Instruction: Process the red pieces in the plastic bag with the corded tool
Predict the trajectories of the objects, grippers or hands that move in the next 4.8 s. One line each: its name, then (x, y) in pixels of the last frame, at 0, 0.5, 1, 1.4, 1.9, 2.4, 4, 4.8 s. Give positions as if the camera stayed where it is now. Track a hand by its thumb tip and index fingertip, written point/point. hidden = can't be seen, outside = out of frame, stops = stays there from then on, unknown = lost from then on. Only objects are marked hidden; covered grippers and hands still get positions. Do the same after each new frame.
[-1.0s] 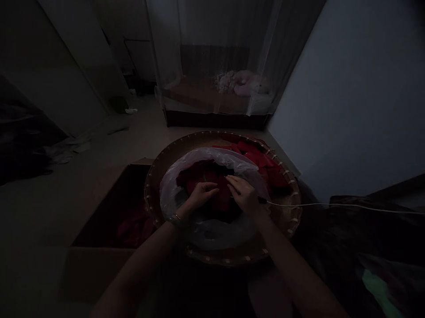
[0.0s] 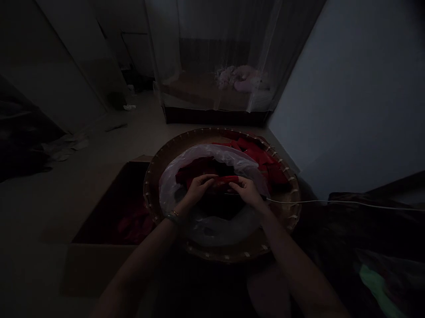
red fabric pouch: (224, 183) (222, 183) (222, 189) (219, 191) (215, 187) (214, 187) (210, 182) (208, 179)
left hand: (215, 180)/(218, 177) (210, 175)/(215, 175) (217, 195)/(221, 180) (214, 196)/(218, 185) (214, 195)/(215, 181) (213, 194)/(215, 180) (210, 188)/(210, 175) (209, 185)/(206, 173)
right hand: (228, 183)/(225, 181) (231, 179)/(222, 180) (226, 184)/(217, 188) (230, 183)/(221, 193) (232, 219)/(223, 199) (231, 216)/(220, 204) unknown

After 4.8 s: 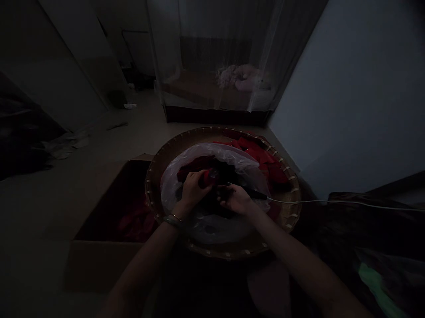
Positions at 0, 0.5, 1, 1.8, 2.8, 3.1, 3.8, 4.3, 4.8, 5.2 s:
red fabric pouch: (209, 178) (210, 179) (214, 182) (212, 182) (200, 176) (201, 176) (208, 179) stops
right hand: (225, 187)/(218, 187) (230, 183)/(224, 180) (245, 164)/(233, 163) (235, 170)/(221, 164) (208, 213)/(197, 201) (208, 207)/(199, 202) (227, 179)/(226, 175) (220, 178)/(219, 175) (221, 177)/(219, 175) (226, 173)/(224, 171)

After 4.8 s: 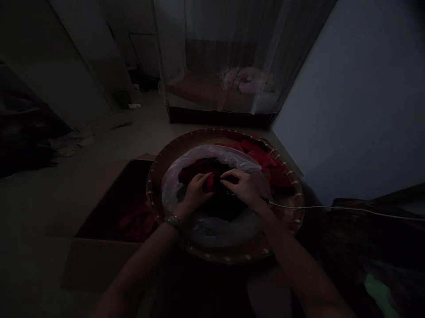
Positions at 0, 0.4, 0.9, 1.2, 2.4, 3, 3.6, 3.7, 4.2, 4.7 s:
red fabric pouch: (212, 182) (211, 182) (213, 183) (212, 183) (224, 183) (227, 183) (227, 189) (226, 188) (224, 184) (222, 190)
left hand: (212, 189)/(213, 174) (213, 189)/(213, 173) (213, 190)/(214, 174) (213, 189)/(214, 174) (219, 197)/(221, 189) (218, 196)/(220, 188) (225, 195)/(226, 186) (227, 192)/(226, 189) (227, 188)/(225, 184) (226, 186)/(225, 188)
right hand: (223, 179)/(221, 177) (227, 175)/(226, 173) (220, 181)/(219, 175) (224, 176)/(225, 175) (233, 175)/(232, 176) (230, 182)/(232, 184) (227, 181)/(234, 187) (227, 182)/(230, 185) (227, 181)/(229, 180) (225, 183)/(229, 186)

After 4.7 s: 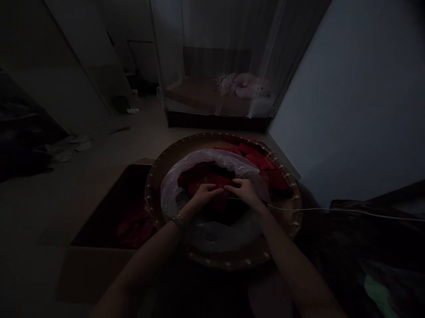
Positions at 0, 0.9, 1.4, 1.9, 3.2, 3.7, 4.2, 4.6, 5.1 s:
red fabric pouch: (221, 194) (222, 196) (226, 194) (226, 194) (227, 194) (222, 191) (215, 188) (224, 191) (219, 184)
left hand: (225, 190)/(224, 192) (228, 205)/(226, 202) (226, 192)/(223, 189) (228, 201)/(227, 197) (220, 201)/(228, 189) (222, 202)/(227, 189) (221, 194)/(224, 184) (228, 203)/(227, 195) (222, 194)/(221, 189)
right hand: (224, 187)/(228, 190) (220, 188)/(223, 188) (225, 180)/(231, 189) (227, 177)/(230, 187) (230, 198)/(230, 196) (235, 187)/(234, 188) (239, 193)/(238, 192) (233, 181)/(231, 176) (242, 204)/(233, 189)

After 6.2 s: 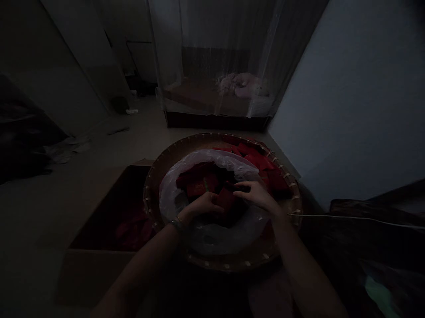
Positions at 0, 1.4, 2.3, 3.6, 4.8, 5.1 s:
red fabric pouch: (225, 201) (224, 200) (224, 195) hidden (124, 232) (124, 232)
right hand: (234, 193)/(233, 187) (234, 191)/(235, 185) (236, 188)/(237, 182) (250, 172)/(236, 179) (228, 192)/(227, 176) (229, 189)/(227, 185)

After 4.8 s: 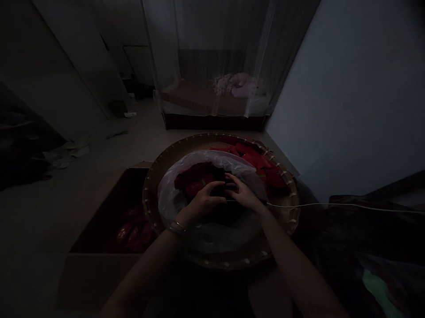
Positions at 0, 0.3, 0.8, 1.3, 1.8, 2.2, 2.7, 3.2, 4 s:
left hand: (223, 201)/(226, 193) (218, 194)/(222, 189) (209, 195)/(214, 193) (214, 187)/(215, 185) (212, 186)/(214, 183) (213, 187)/(216, 184) (212, 183)/(215, 183) (221, 199)/(222, 184) (214, 198)/(219, 186)
right hand: (226, 191)/(225, 175) (226, 188)/(224, 185) (228, 189)/(225, 183) (230, 184)/(229, 172) (231, 184)/(227, 171) (228, 183)/(230, 183) (221, 190)/(219, 186) (228, 181)/(217, 191) (229, 182)/(217, 190)

